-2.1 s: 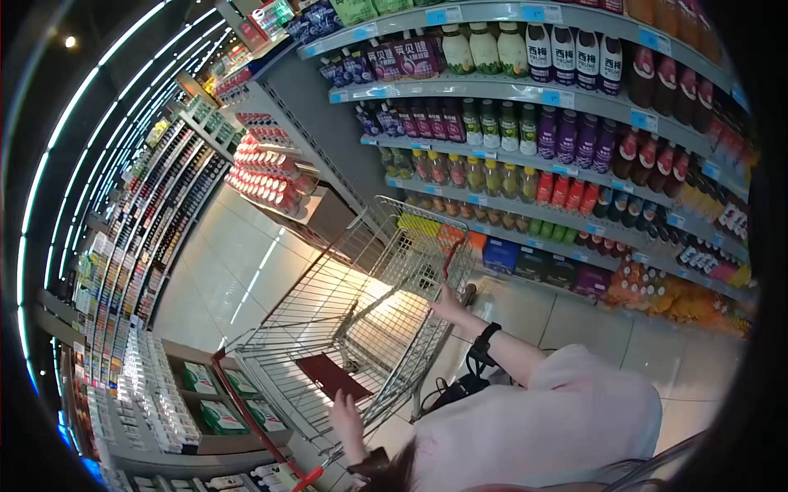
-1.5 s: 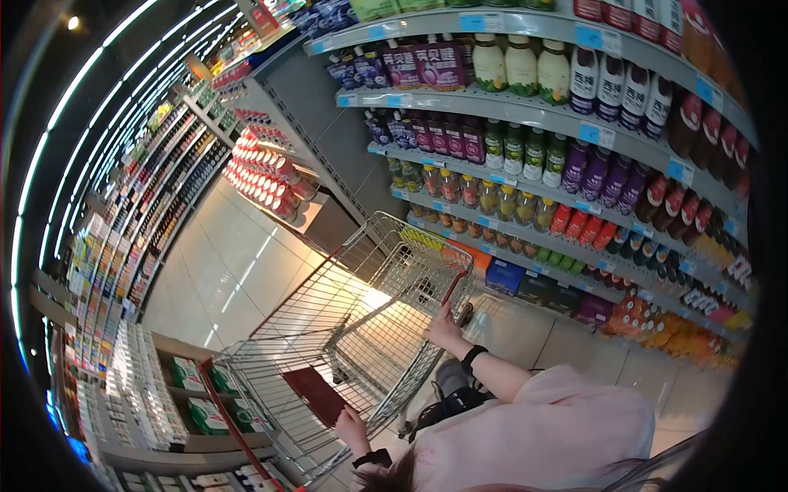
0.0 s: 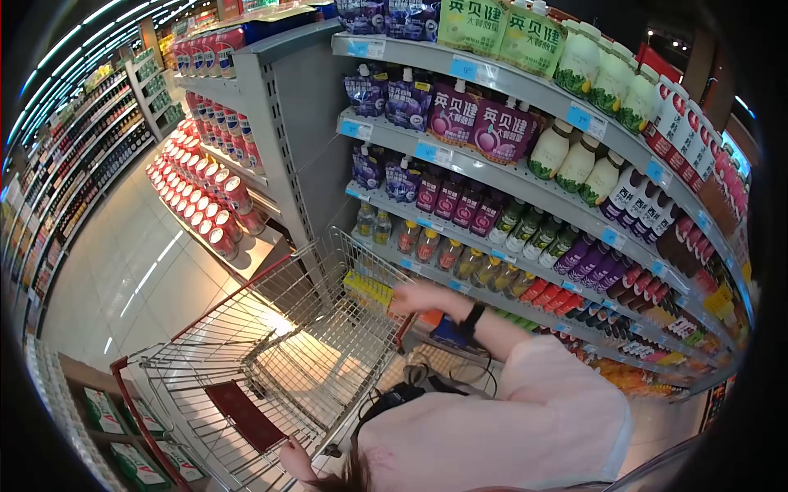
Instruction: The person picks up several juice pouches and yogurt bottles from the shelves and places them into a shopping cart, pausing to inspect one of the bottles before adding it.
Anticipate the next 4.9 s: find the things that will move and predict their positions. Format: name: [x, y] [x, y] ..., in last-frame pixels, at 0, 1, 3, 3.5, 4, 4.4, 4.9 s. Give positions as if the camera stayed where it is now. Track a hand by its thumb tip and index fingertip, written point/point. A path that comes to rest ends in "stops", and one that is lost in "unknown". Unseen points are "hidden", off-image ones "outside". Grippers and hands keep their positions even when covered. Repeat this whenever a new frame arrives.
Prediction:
metal shopping cart with red trim: [277, 359] [293, 357] hidden [289, 343] [286, 345] [284, 346] [285, 352]
pair of blue-purple juice pouches: [387, 100] [351, 103] [381, 330] stops
blue-purple juice pouch: hidden hidden [422, 94] hidden hidden hidden [385, 98]
right hand: [392, 310]/[395, 299] [361, 90]/[364, 79] unknown

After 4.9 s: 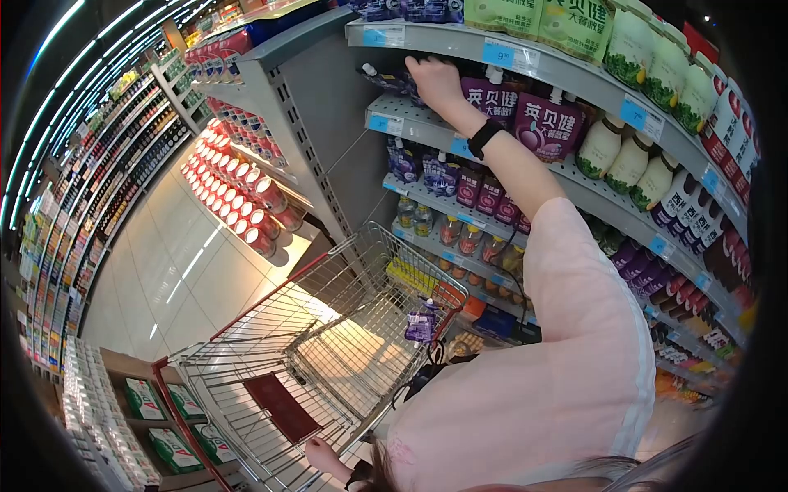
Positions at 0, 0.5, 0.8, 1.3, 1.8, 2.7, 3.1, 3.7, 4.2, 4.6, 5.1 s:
blue-purple juice pouch: [416, 86] [421, 83] [398, 98] [383, 266] [418, 325] [406, 297] stops
blue-purple juice pouch: [388, 80] [388, 80] [388, 80] [388, 80] [383, 90] [375, 105] [371, 124] [415, 317] [423, 315] stops
blue-purple juice pouch with yellow tag: hidden hidden hidden hidden hidden hidden hidden [432, 79] [420, 69] [411, 61] [392, 79]
right hand: [422, 74]/[416, 68] [424, 67]/[418, 55] [408, 86]/[405, 78] [379, 251]/[375, 243] [406, 304]/[407, 304] [377, 116]/[373, 94] [366, 138]/[359, 134] [396, 301]/[396, 299] [412, 92]/[412, 80] [415, 57]/[418, 55] [399, 71]/[409, 70]

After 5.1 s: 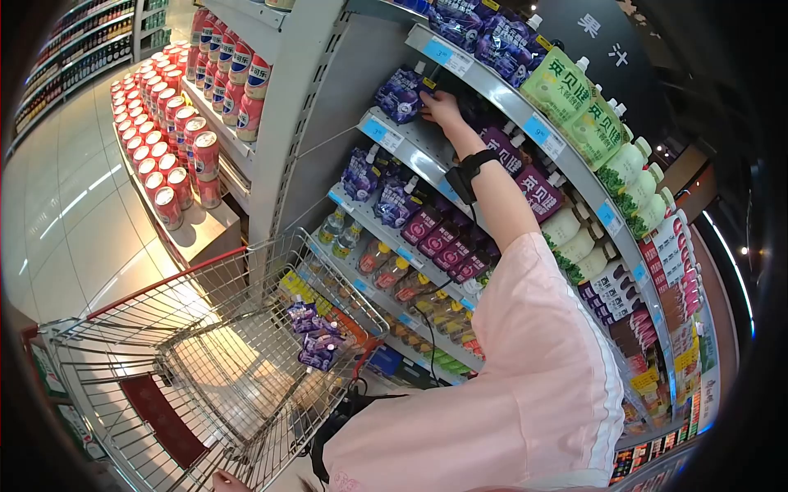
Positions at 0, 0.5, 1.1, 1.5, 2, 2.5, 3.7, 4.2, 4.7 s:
blue-purple juice pouch with yellow tag: [403, 95] [404, 92] [404, 93] [407, 99] [373, 231] [366, 428] [390, 414] [382, 408] [376, 417]
left hand: [220, 468]/[221, 473] [220, 470]/[218, 471] [220, 470]/[218, 472] [220, 470]/[220, 473] [250, 442]/[244, 435] [363, 435]/[348, 418] [389, 446]/[381, 440] [376, 437]/[369, 438] [350, 446]/[349, 443]
right hand: [421, 92]/[425, 95] [426, 91]/[431, 85] [410, 102]/[419, 93] [426, 95]/[424, 96] [424, 213]/[403, 212] [408, 401]/[391, 394] [406, 398]/[387, 392] [388, 383]/[389, 385] [396, 397]/[412, 382]

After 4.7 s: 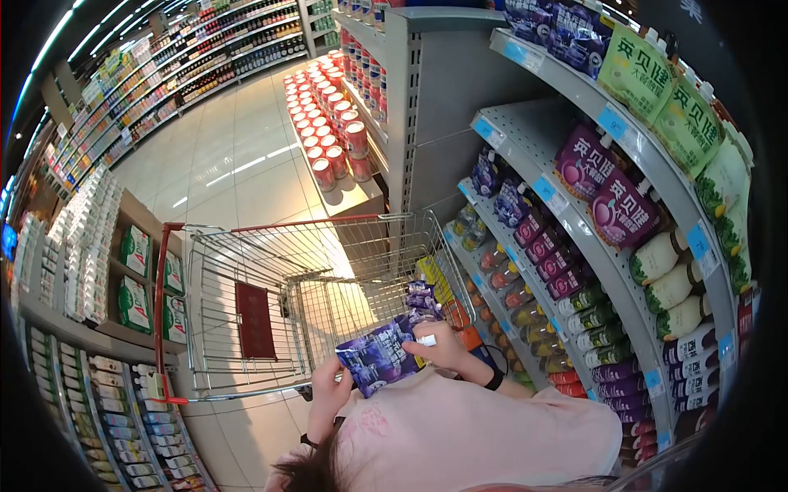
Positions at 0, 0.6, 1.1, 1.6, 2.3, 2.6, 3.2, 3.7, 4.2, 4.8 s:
blue-purple juice pouch with yellow tag: [380, 355] [384, 356] [381, 338] [383, 332] [373, 334] [382, 336] [514, 107] [511, 98] stops
left hand: [348, 367]/[349, 364] [348, 365]/[351, 368] [351, 346]/[363, 350] [360, 351]/[378, 361] [355, 364]/[372, 358] [365, 354]/[375, 341] [320, 357]/[315, 358] [320, 358]/[318, 367] stops
right hand: [403, 346]/[428, 346] [407, 346]/[421, 349] [408, 312]/[412, 324] [413, 307]/[407, 309] [426, 349]/[396, 327] [397, 337]/[387, 325] [526, 116]/[532, 125] [520, 113]/[526, 113] [557, 98]/[570, 92] [572, 94]/[585, 90]

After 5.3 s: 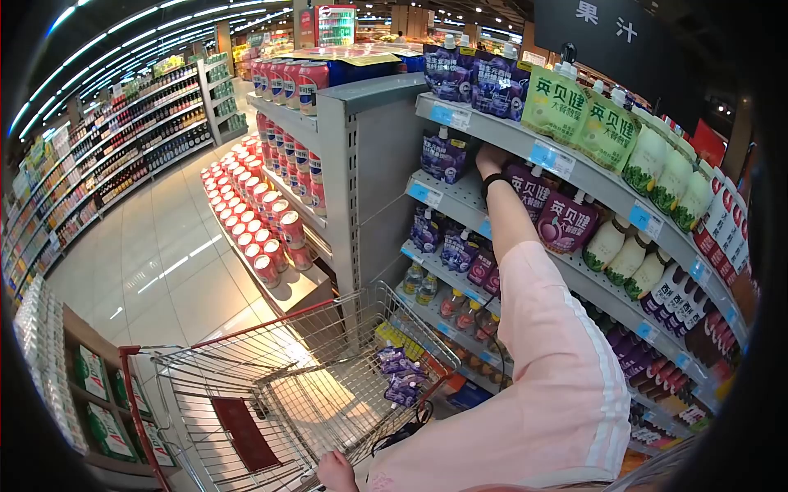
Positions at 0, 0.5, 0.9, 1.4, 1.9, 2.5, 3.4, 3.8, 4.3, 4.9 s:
metal shopping cart with red trim: [299, 385] [300, 390] [301, 393] [302, 390] [301, 389] [303, 390] [306, 389] [306, 389] [310, 390] [316, 389]
blue-purple juice pouch with yellow tag: hidden hidden [489, 168] [471, 184] [468, 173] [462, 175] [458, 171] [461, 172] [477, 173] [477, 173]
right hand: [487, 135]/[496, 127] [478, 145]/[493, 135] [484, 174]/[501, 153] [496, 185]/[489, 163] [491, 170]/[488, 156] [478, 180]/[475, 164] [443, 198]/[442, 178] [439, 194]/[436, 181] [456, 190]/[454, 180] [514, 218]/[526, 199]

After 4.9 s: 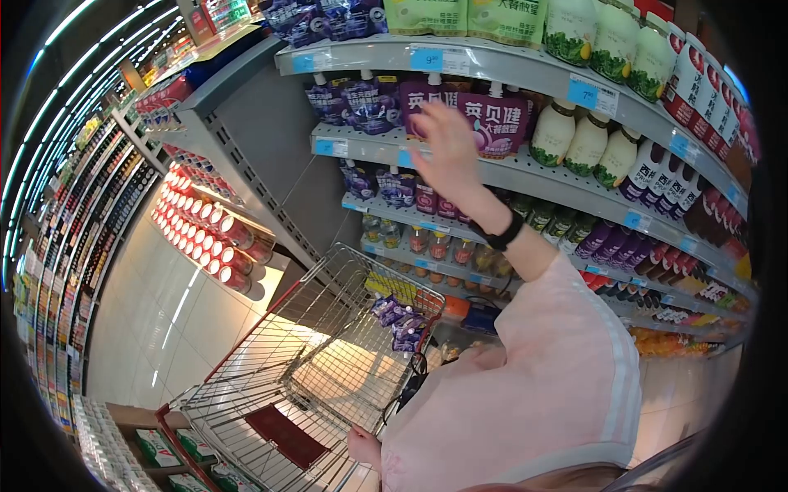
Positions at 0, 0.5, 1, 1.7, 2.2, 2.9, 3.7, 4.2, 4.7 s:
metal shopping cart with red trim: [314, 375] [321, 375] [319, 374] [310, 388] [301, 396] [293, 389] [314, 377] [324, 377] [321, 380]
pair of magenta prune juice pouches: [495, 125] [487, 122] [490, 125] [395, 295] [382, 343] [374, 372] [374, 350] stops
right hand: [415, 144]/[417, 118] [487, 111]/[517, 76] [495, 120]/[512, 92] [398, 271]/[396, 258] [363, 330]/[360, 325] [385, 352]/[384, 349] [669, 283]/[685, 280] [509, 159]/[506, 140] [426, 96]/[441, 64]

